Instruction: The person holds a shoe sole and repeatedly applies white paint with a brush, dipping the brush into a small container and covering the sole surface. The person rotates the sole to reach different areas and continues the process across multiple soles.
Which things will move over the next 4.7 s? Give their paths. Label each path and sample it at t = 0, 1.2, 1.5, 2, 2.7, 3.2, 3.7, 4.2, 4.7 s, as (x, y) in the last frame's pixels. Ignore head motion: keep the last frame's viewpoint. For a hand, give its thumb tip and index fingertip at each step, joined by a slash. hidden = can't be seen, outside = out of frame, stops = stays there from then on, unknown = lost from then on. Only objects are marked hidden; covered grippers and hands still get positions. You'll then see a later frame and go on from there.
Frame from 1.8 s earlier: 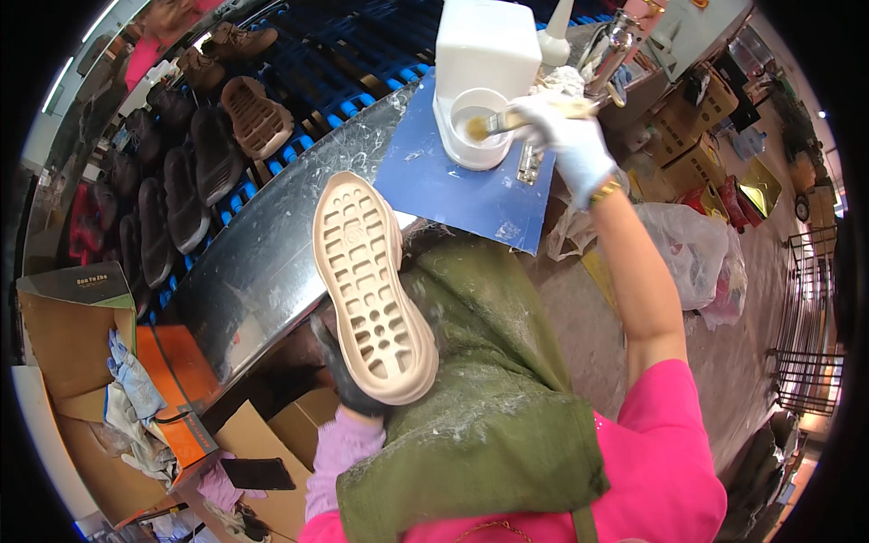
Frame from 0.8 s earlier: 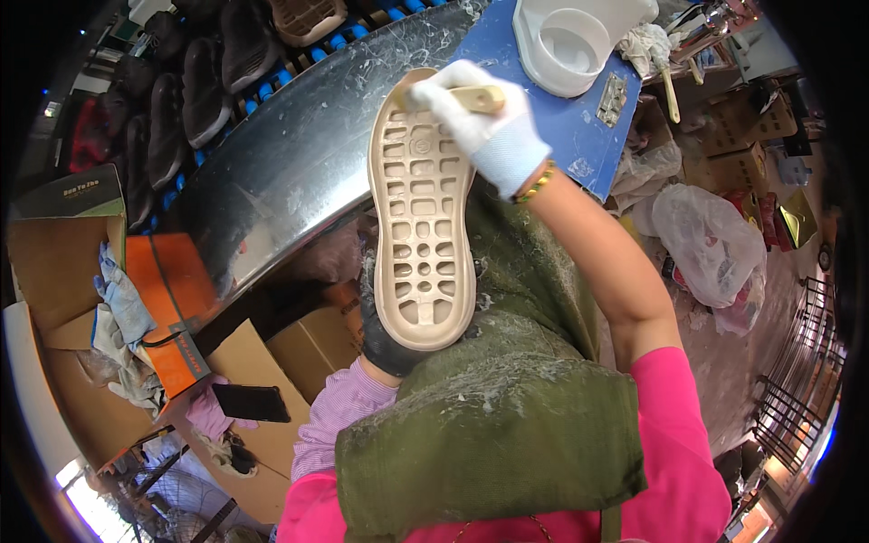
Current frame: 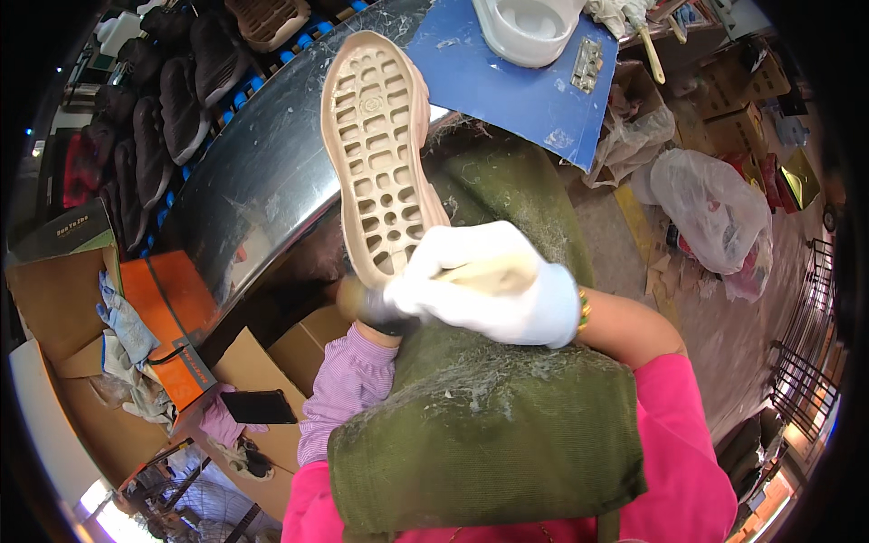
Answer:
beige shoe sole: (379, 166) (424, 165) (427, 161) (384, 186) (390, 187) (414, 160) (403, 158) (382, 166) (378, 171)
wooden-handled paintbrush: (432, 288) (505, 211) (486, 46) (423, 66) (458, 12) (548, 144) (521, 242) (585, 48) (555, 86)
left hand: (386, 246)/(412, 214) (424, 250)/(456, 223) (421, 249)/(450, 218) (348, 222)/(397, 185) (349, 228)/(399, 197) (360, 207)/(401, 175) (359, 216)/(388, 183) (347, 209)/(385, 178) (335, 216)/(378, 179)
right hand: (413, 291)/(415, 296) (501, 223)/(497, 214) (461, 37)/(465, 41) (403, 72)/(411, 69) (428, 19)/(407, 6) (519, 129)/(517, 138) (505, 256)/(501, 262) (586, 34)/(568, 32) (581, 62)/(550, 67)

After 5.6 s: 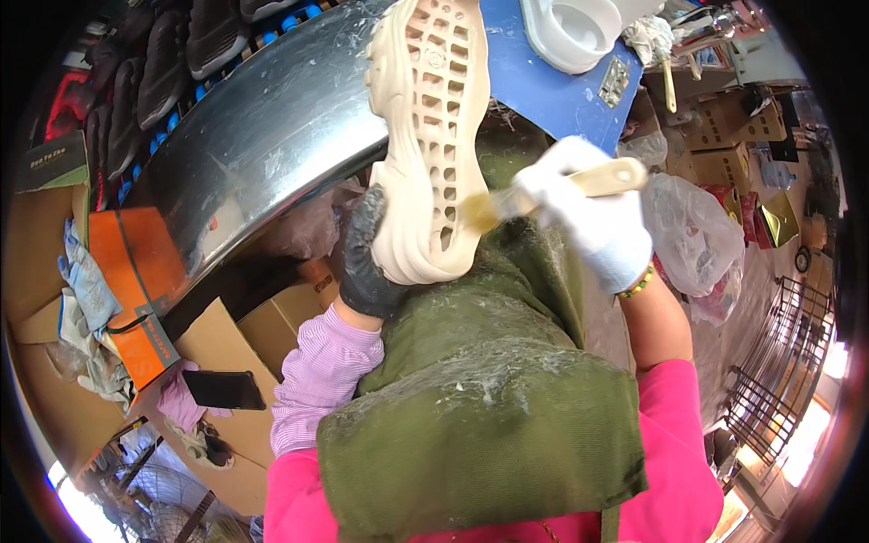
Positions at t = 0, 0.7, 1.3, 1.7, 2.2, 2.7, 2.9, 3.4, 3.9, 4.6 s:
beige shoe sole: (432, 140) (426, 143) (393, 172) (393, 174) (454, 51) hidden hidden hidden hidden hidden
wooden-handled paintbrush: (549, 193) (593, 177) (661, 144) (680, 110) outside outside outside outside outside (635, 53)
beige shoe sole: outside outside outside outside outside outside outside outside (285, 264) (375, 210)
left hand: (364, 194)/(405, 165) (378, 216)/(414, 186) (369, 219)/(413, 188) (355, 219)/(398, 188) (319, 125)/(408, 84) outside outside outside (203, 200)/(222, 152) (340, 206)/(387, 173)
right hand: (530, 176)/(533, 188) (636, 168)/(613, 169) (698, 165)/(688, 138) (728, 139)/(697, 96) unknown

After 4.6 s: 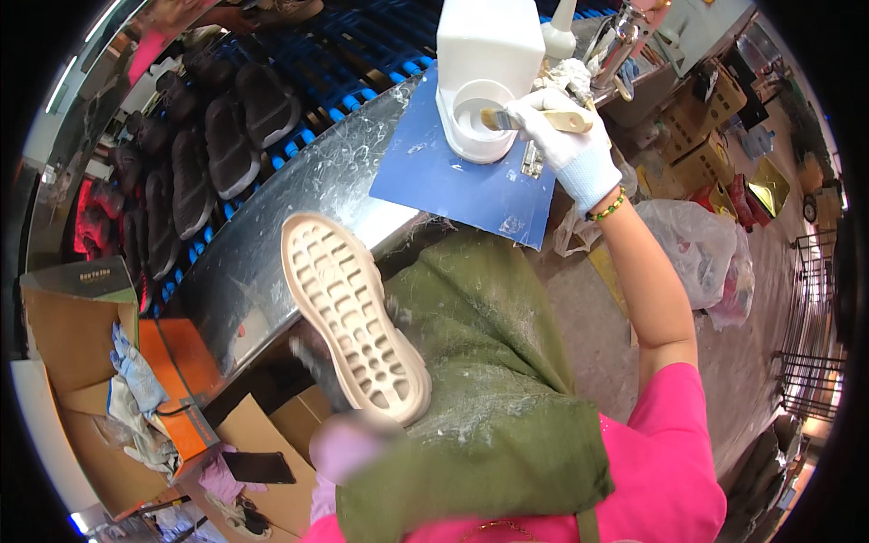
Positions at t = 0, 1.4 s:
wooden-handled paintbrush: (535, 121) (367, 215)
beige shoe sole: (354, 319) (377, 298)
left hand: (326, 320)/(356, 290) (355, 333)/(389, 307)
right hand: (514, 115)/(514, 117) (346, 225)/(345, 228)

